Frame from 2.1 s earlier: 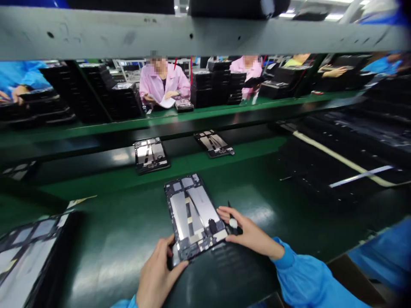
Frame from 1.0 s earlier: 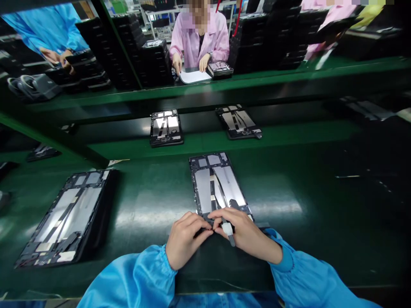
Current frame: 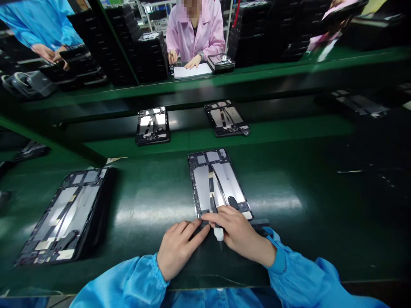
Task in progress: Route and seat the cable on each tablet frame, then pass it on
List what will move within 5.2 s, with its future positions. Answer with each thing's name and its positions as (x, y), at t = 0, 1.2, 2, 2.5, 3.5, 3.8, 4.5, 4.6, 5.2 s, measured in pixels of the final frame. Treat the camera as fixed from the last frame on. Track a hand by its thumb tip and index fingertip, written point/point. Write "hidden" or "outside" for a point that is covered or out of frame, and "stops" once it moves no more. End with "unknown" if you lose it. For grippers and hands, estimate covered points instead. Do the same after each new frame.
black tweezers with white tape: (219, 234) (241, 231) (249, 225) (239, 237) (241, 224) (236, 226) (214, 197) stops
left hand: (197, 235)/(208, 225) (196, 232)/(209, 224) (196, 232)/(209, 225) (196, 233)/(206, 227) (211, 261)/(219, 251) (210, 261)/(219, 252) (191, 230)/(194, 225) stops
right hand: (222, 224)/(201, 217) (226, 227)/(222, 228) (233, 220)/(229, 224) (223, 234)/(217, 234) (225, 228)/(228, 231) (222, 232)/(227, 237) (198, 204)/(204, 208) stops

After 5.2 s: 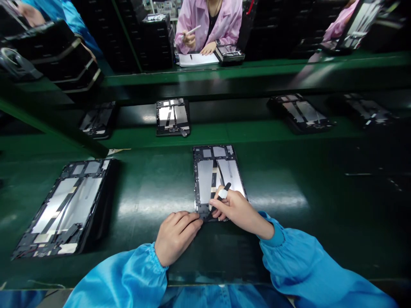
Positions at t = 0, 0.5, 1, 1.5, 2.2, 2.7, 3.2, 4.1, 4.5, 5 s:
open tablet frame: (218, 181) (218, 181) (218, 181) (218, 181) (210, 113) (206, 108) stops
open tablet frame: (173, 116) (173, 116) (173, 116) (173, 116) (173, 116) (148, 113) (187, 167) (226, 186) stops
black tweezers with white tape: (223, 194) (239, 200) (240, 200) (239, 200) (243, 196) (234, 190) (249, 185) (263, 218) (229, 221) (230, 219)
left hand: (197, 226)/(203, 221) (194, 227)/(205, 220) (194, 226)/(207, 220) (200, 224)/(212, 217) (200, 128)/(200, 123) (135, 122)/(128, 120) (160, 166)/(156, 165) (206, 217)/(207, 210) (213, 220)/(215, 213) (213, 222)/(213, 220)
right hand: (207, 201)/(212, 204) (223, 202)/(227, 209) (224, 202)/(227, 208) (224, 201)/(228, 208) (230, 194)/(223, 193) (224, 186)/(216, 188) (243, 176)/(234, 169) (245, 217)/(244, 196) (218, 215)/(210, 210) (217, 218)/(212, 210)

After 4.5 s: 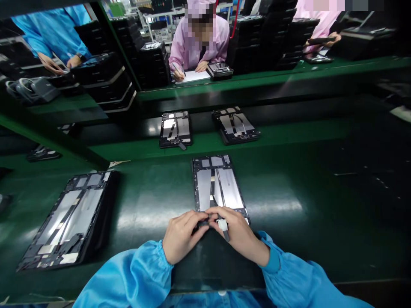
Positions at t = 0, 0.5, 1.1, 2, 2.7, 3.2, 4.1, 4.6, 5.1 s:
black tweezers with white tape: (223, 226) (223, 224) (220, 231) (240, 235) (245, 231) (234, 236) (241, 208) (220, 199) (220, 200)
left hand: (207, 225)/(209, 219) (207, 228)/(208, 225) (202, 230)/(205, 226) (198, 235)/(207, 225) (195, 235)/(206, 227) (196, 235)/(204, 228) (207, 249)/(214, 243) (198, 234)/(202, 230) (198, 235)/(203, 229)
right hand: (212, 220)/(204, 215) (211, 223)/(206, 215) (214, 223)/(202, 217) (225, 229)/(218, 225) (228, 225)/(224, 225) (220, 232)/(216, 232) (224, 214)/(230, 219) (206, 208)/(212, 210) (205, 208)/(212, 211)

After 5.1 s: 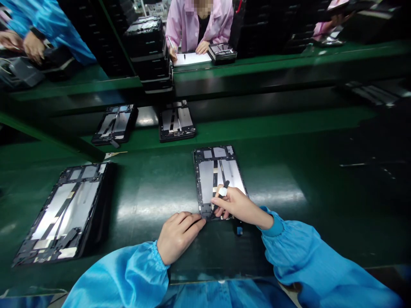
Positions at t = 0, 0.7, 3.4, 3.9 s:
open tablet frame: (177, 121) (177, 121) hidden (223, 190)
black tweezers with white tape: (223, 192) (240, 199) (253, 187) (257, 208)
right hand: (208, 201)/(214, 203) (227, 202)/(230, 208) (244, 180)/(232, 172) (245, 220)/(247, 186)

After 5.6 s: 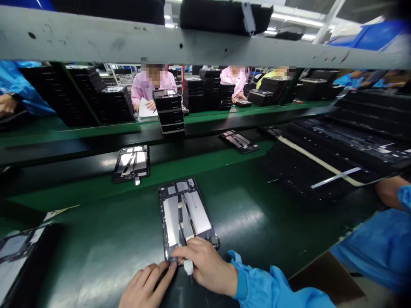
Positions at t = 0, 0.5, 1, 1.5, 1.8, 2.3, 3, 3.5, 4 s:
black tweezers with white tape: (188, 267) (193, 264) (205, 264) (212, 264) (205, 270) (215, 268) (195, 227) (191, 221) (188, 228)
left hand: (160, 287)/(177, 264) (164, 283)/(180, 264) (168, 280)/(179, 264) (165, 282)/(177, 268) (167, 281)/(176, 268) outside (169, 285)/(176, 275) (167, 280)/(173, 271) (166, 280)/(173, 270)
right hand: (188, 261)/(170, 257) (187, 257)/(175, 249) (192, 264)/(187, 265) (198, 265)/(192, 264) (191, 272)/(184, 273) (200, 279)/(205, 284) (180, 241)/(190, 241) (176, 235)/(185, 236) (171, 244)/(181, 245)

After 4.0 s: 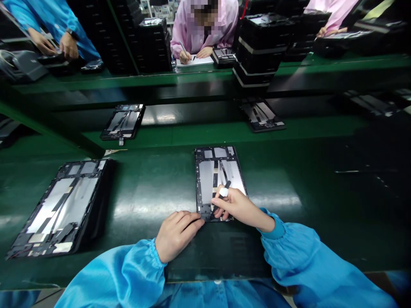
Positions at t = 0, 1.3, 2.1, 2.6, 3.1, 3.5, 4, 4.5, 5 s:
open tablet frame: (220, 182) (220, 182) (220, 182) (220, 182) (220, 182) (182, 171) (135, 114) stops
open tablet frame: (262, 115) (262, 115) (262, 115) (262, 115) (262, 115) (262, 115) (262, 115) (215, 145) (226, 184)
black tweezers with white tape: (223, 192) (224, 192) (240, 201) (241, 199) (253, 199) (225, 171) (235, 129) (240, 155) (264, 215)
left hand: (198, 226)/(204, 221) (198, 225)/(204, 221) (196, 226)/(208, 220) (197, 226)/(210, 218) (198, 223)/(212, 217) (196, 196)/(201, 184) (177, 137)/(181, 125) (194, 160)/(193, 151) (202, 222)/(201, 195)
right hand: (206, 201)/(214, 204) (207, 201)/(213, 204) (226, 203)/(229, 211) (226, 202)/(228, 209) (237, 194)/(239, 203) (215, 166)/(207, 165) (232, 128)/(233, 121) (235, 158)/(234, 148) (251, 216)/(249, 200)

